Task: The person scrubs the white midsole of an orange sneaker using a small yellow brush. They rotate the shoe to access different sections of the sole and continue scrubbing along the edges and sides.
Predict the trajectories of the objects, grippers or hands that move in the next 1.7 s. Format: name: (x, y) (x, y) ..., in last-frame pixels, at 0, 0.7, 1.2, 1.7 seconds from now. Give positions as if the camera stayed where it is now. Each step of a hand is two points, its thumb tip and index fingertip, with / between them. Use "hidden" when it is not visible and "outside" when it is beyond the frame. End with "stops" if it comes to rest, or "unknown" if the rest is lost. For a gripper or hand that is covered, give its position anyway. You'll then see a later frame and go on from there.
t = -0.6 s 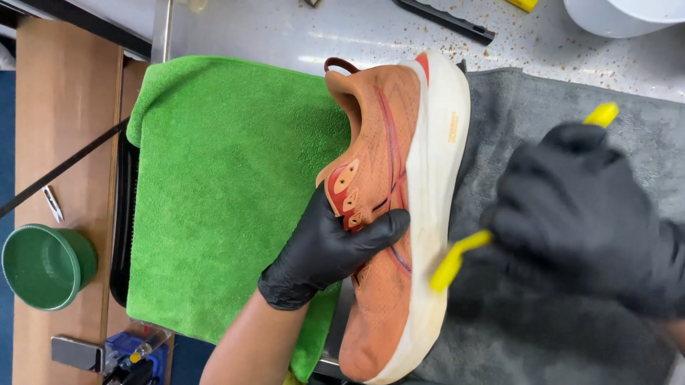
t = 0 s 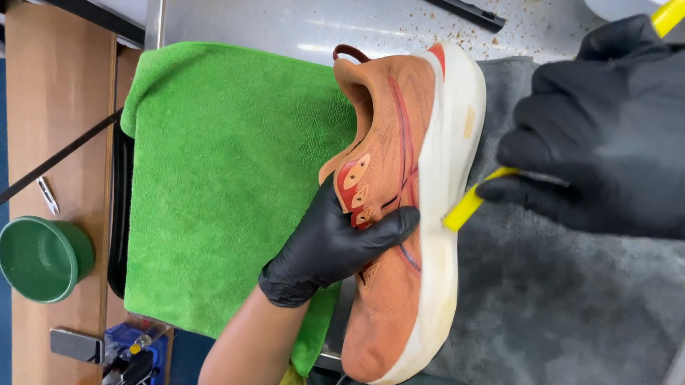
orange sneaker with white midsole: (409, 200) (412, 199) (409, 208) (384, 229)
small yellow brush: (557, 126) (538, 141) (551, 143) (616, 164)
left hand: (412, 213)/(406, 156) (415, 211)/(406, 148) (415, 218)/(412, 159) (353, 185)/(379, 149)
right hand: (483, 199)/(519, 186) (475, 196)/(519, 184) (475, 212)/(518, 190) (591, 161)/(611, 147)

